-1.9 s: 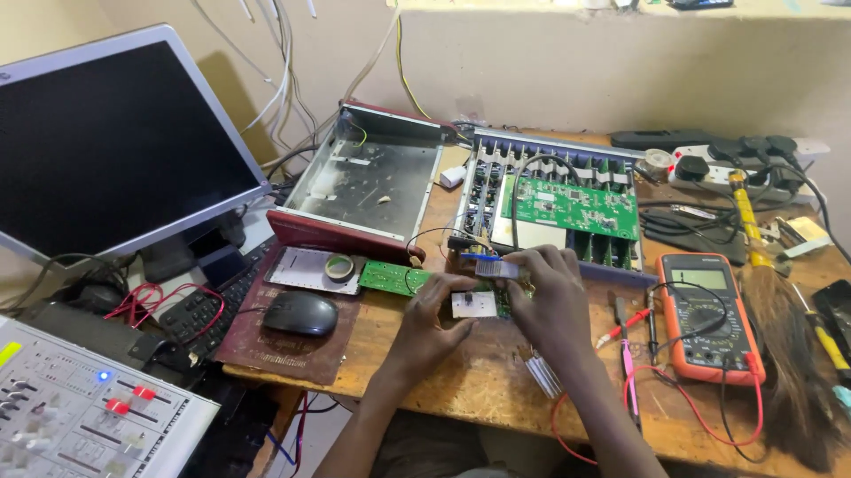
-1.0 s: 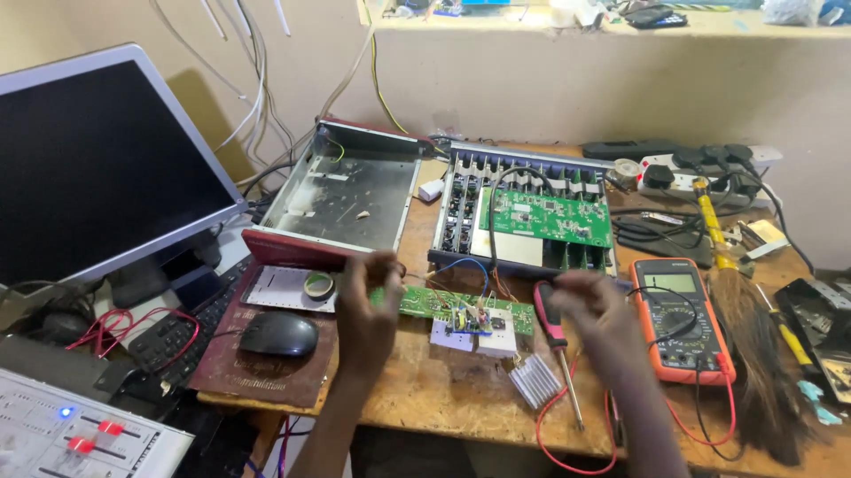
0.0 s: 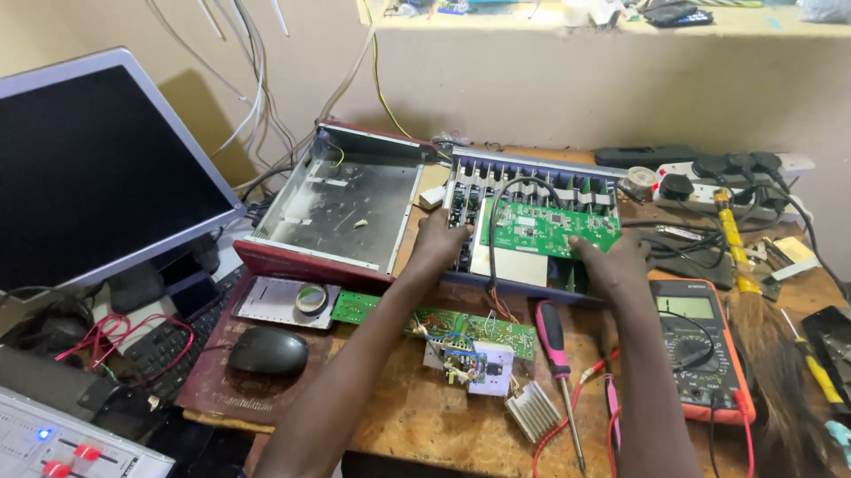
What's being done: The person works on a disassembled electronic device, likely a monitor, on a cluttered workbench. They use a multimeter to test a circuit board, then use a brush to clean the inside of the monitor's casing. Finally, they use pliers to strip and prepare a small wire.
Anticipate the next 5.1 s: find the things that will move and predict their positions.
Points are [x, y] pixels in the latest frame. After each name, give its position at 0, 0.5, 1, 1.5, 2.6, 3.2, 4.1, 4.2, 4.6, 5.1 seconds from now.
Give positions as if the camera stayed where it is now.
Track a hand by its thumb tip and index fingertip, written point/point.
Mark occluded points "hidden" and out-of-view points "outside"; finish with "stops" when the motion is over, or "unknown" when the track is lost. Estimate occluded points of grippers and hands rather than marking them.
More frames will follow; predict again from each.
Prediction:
long green circuit board: [436, 323] [436, 323] [436, 323] [436, 323] [459, 296] [464, 296] [507, 227] [518, 196] [544, 149] [521, 142]
small circuit module with white metal plates: [469, 364] [469, 364] [469, 364] [469, 364] [470, 340] [471, 341] [517, 264] [530, 234] [543, 166] [537, 153]
blue-sided chassis with circuit boards: [535, 226] [534, 185] [527, 173] [527, 169] [519, 177] stops
left hand: [477, 231]/[452, 217] [475, 188]/[458, 181] [469, 174]/[454, 170] [465, 187]/[446, 171] [411, 316]/[428, 311] [455, 370]/[459, 273] [495, 294]/[497, 223] [510, 256]/[512, 185] [524, 189]/[533, 142] [519, 182]/[529, 142]
right hand: [568, 240]/[619, 234] [568, 196]/[610, 194] [562, 175]/[598, 176] [531, 217]/[552, 200] [488, 373]/[487, 325] [484, 373]/[484, 311] [531, 312]/[538, 244] [535, 272]/[553, 213] [543, 195]/[561, 151] [530, 173]/[556, 142]

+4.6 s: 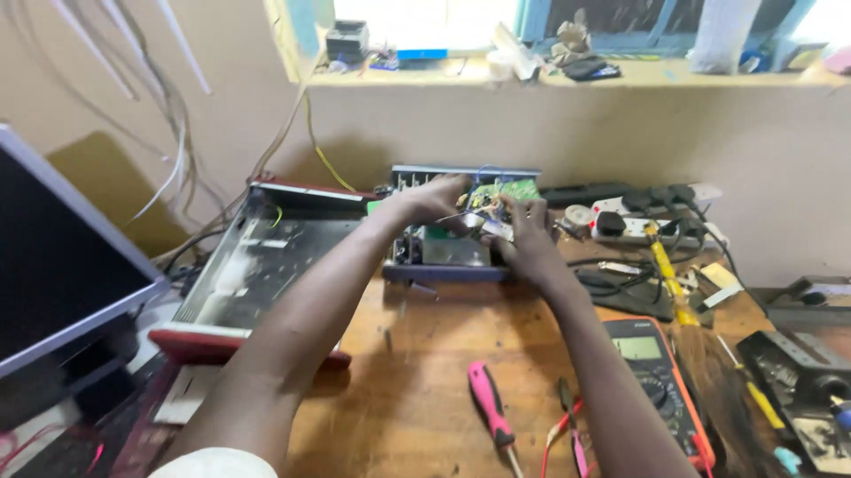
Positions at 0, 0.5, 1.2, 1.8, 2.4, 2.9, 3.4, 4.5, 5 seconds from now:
long green circuit board: [485, 195] [463, 189] [442, 195] stops
small circuit module with white metal plates: [485, 214] [478, 199] [471, 224] stops
pink and black screwdriver: [497, 422] [497, 422] [497, 422] [482, 435] [563, 400] [704, 451] [713, 465] [521, 408] [512, 406]
orange multimeter with leads: [654, 388] [654, 388] [654, 388] [654, 388] [654, 388] [654, 388] [634, 384] [497, 314] [494, 316]
left hand: [469, 239]/[474, 189] [464, 231]/[470, 189] [426, 288]/[432, 283] [425, 303]/[428, 298] [437, 303]/[429, 301] [459, 317]/[467, 316] [509, 380]/[516, 364] [492, 332]/[489, 313] [484, 333]/[482, 314]
right hand: [489, 242]/[501, 198] [474, 222]/[496, 189] [497, 257]/[527, 219] [466, 407]/[482, 375] [554, 369]/[553, 349] [661, 425]/[681, 416] [645, 422]/[684, 439] [510, 358]/[532, 364] [510, 363]/[521, 361]

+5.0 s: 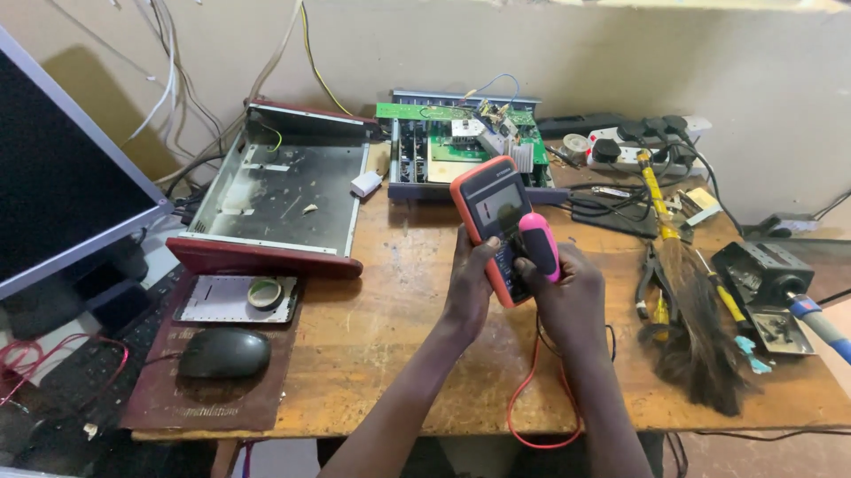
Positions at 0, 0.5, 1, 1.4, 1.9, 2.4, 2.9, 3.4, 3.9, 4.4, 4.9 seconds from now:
pink and black screwdriver: [543, 252] [601, 250] [600, 263] [597, 255] stops
orange multimeter with leads: [501, 228] [494, 232] [482, 230] [456, 199] [476, 205] [416, 189] [451, 203] [399, 190] [449, 210] [452, 197] [423, 167]
left hand: [494, 239]/[491, 224] [491, 231]/[482, 211] [487, 230]/[468, 206] [449, 205]/[433, 178] [464, 206]/[452, 176] [433, 201]/[403, 181] [437, 192]/[423, 166] [417, 196]/[391, 176] [446, 203]/[426, 175] [442, 194]/[444, 172] [423, 158]/[385, 142]
right hand: [518, 263]/[528, 262] [560, 256]/[570, 247] [582, 285]/[591, 264] [530, 305]/[523, 295] [553, 136]/[530, 134] [464, 238]/[472, 240] [500, 151]/[489, 142] [439, 232]/[438, 230] [477, 136]/[467, 128] [471, 219]/[474, 222] [484, 170]/[462, 191]

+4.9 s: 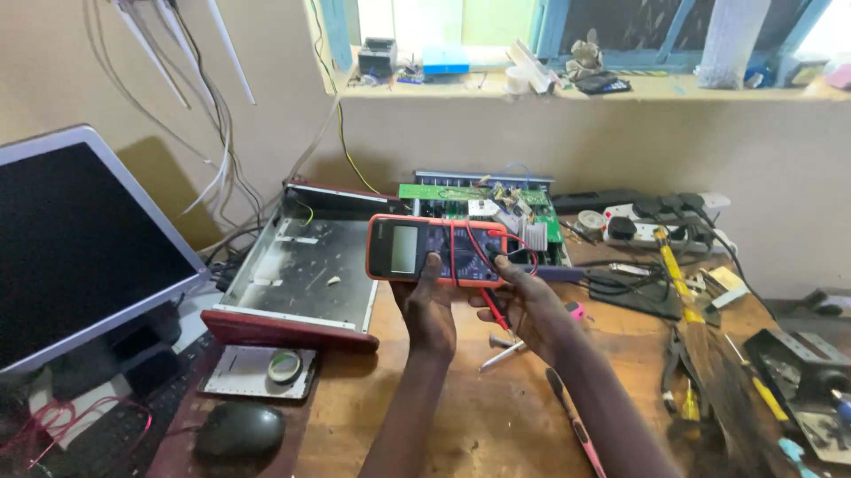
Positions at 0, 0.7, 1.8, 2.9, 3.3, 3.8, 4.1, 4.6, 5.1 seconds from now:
orange multimeter with leads: [437, 251] [448, 246] [525, 242] [459, 50] stops
left hand: [436, 248]/[403, 231] [433, 243]/[425, 225] [526, 285]/[526, 268] [489, 290]/[492, 285] stops
right hand: [495, 257]/[475, 275] [502, 250]/[484, 250] [539, 275]/[540, 275] [460, 32]/[484, 45] [447, 34]/[479, 54] [434, 58]/[478, 45] [427, 52]/[476, 43] [423, 45]/[482, 36] [440, 68]/[480, 56]

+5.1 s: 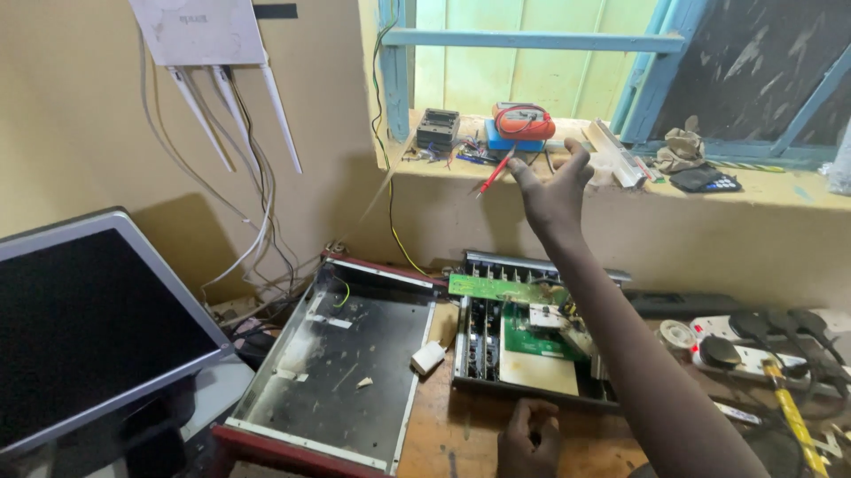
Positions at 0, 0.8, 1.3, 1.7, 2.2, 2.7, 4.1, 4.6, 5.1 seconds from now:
metal casing with red sides: [342, 365] [342, 365] [342, 365] [342, 365] [342, 365] [342, 365] [349, 374] [342, 369] [314, 348]
left hand: [549, 421]/[555, 414] outside outside/[568, 476] outside outside outside [327, 474]/[248, 471] outside/[253, 472] outside
right hand: [515, 160]/[562, 145] outside outside outside outside outside outside/[369, 472] outside outside

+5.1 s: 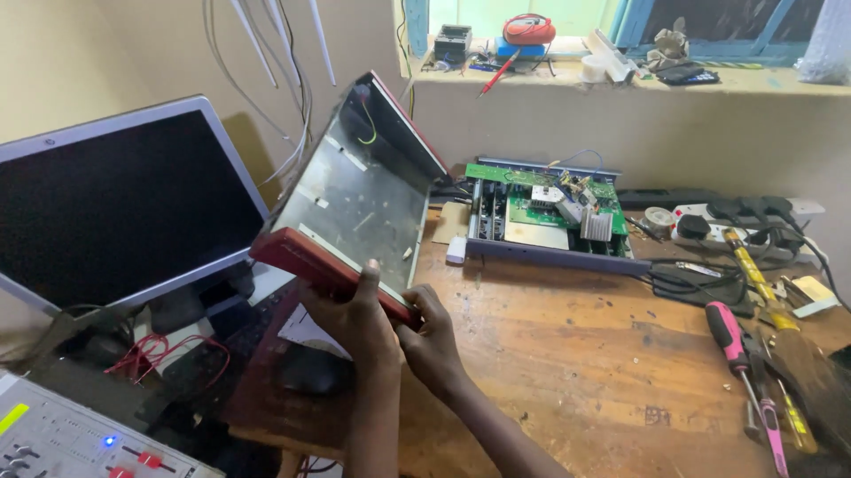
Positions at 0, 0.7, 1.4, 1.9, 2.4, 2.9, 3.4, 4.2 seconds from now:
metal casing with red sides: [356, 202] [349, 205] [572, 291] [604, 279] [593, 278] [602, 281] stops
yellow-handled long-bristle brush: [789, 332] [789, 332] [796, 339] [841, 335] [712, 344] [678, 358] [662, 357] [667, 397]
left hand: [372, 265]/[323, 259] [359, 300]/[284, 273] [493, 364]/[464, 328] [521, 327]/[494, 288] [512, 316]/[490, 279] [512, 325]/[493, 292] [511, 332]/[491, 287] [512, 322]/[491, 289]
right hand: [400, 325]/[400, 319] [497, 292]/[500, 264] [808, 401]/[829, 372] [806, 324]/[840, 344] [707, 335]/[720, 335] [667, 352]/[675, 346] [677, 351]/[670, 317] [631, 377]/[619, 360]

